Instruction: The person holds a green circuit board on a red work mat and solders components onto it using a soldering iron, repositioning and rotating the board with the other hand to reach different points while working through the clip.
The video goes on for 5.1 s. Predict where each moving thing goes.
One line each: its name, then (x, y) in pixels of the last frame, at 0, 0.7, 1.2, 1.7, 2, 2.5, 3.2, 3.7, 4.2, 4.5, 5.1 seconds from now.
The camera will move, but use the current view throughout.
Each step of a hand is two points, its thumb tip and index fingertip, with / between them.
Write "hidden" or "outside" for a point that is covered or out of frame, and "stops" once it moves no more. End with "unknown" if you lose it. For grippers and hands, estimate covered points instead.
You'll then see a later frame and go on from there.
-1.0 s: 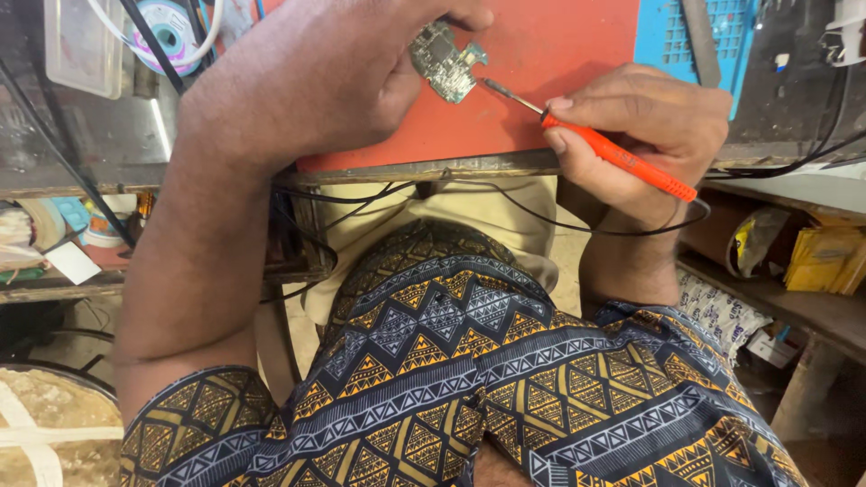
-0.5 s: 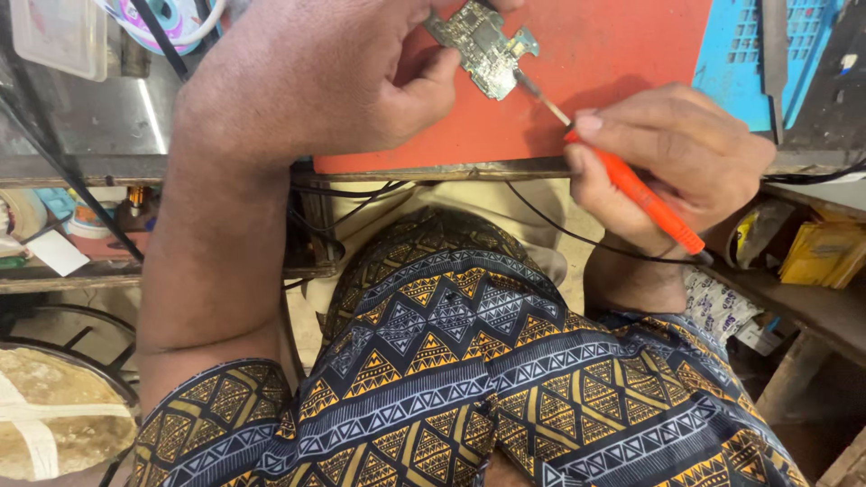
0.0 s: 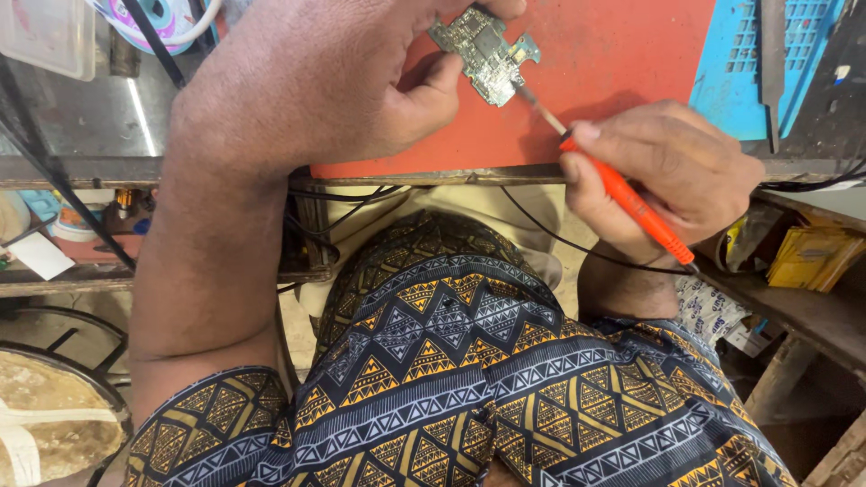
orange-handled soldering iron: (609, 180) (599, 183) (607, 170) (594, 176) (605, 168) (598, 172) (599, 172) (599, 169) (592, 175) (588, 173) (585, 170)
left hand: (432, 55)/(482, 11) (431, 59)/outside (443, 64)/outside (436, 59)/outside (441, 61)/outside (432, 60)/outside (431, 58)/outside (434, 60)/(439, 0) (443, 59)/(443, 1) (443, 54)/outside (422, 43)/outside
right hand: (563, 152)/(585, 125) (562, 149)/(583, 129) (566, 144)/(581, 124) (562, 144)/(579, 124) (562, 143)/(582, 121) (562, 139)/(585, 119) (561, 142)/(583, 122) (555, 143)/(577, 122) (551, 146)/(574, 127) (548, 144)/(568, 123) (546, 139)/(565, 115)

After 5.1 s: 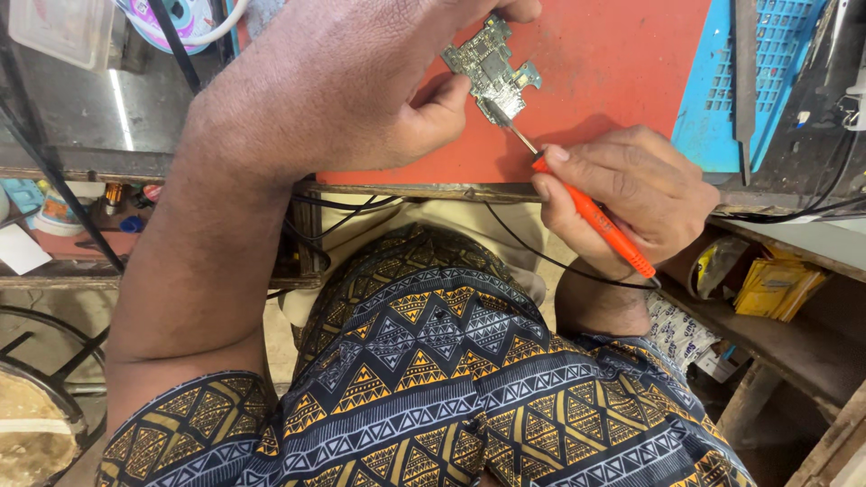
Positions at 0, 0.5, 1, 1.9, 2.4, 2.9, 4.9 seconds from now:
orange-handled soldering iron: (576, 193) (582, 186) (587, 187) (582, 187) (594, 193) (590, 189) (592, 199)
left hand: (431, 67)/(496, 14) (439, 68)/(494, 12) (437, 71)/(494, 13) (444, 70)/(488, 17) (445, 74)/(467, 14) (460, 68)/(464, 17) (444, 73)/(445, 27)
right hand: (541, 163)/(560, 142) (544, 157)/(564, 140) (548, 160)/(567, 141) (543, 163)/(563, 141) (552, 166)/(576, 142) (553, 164)/(574, 143) (553, 172)/(577, 152)

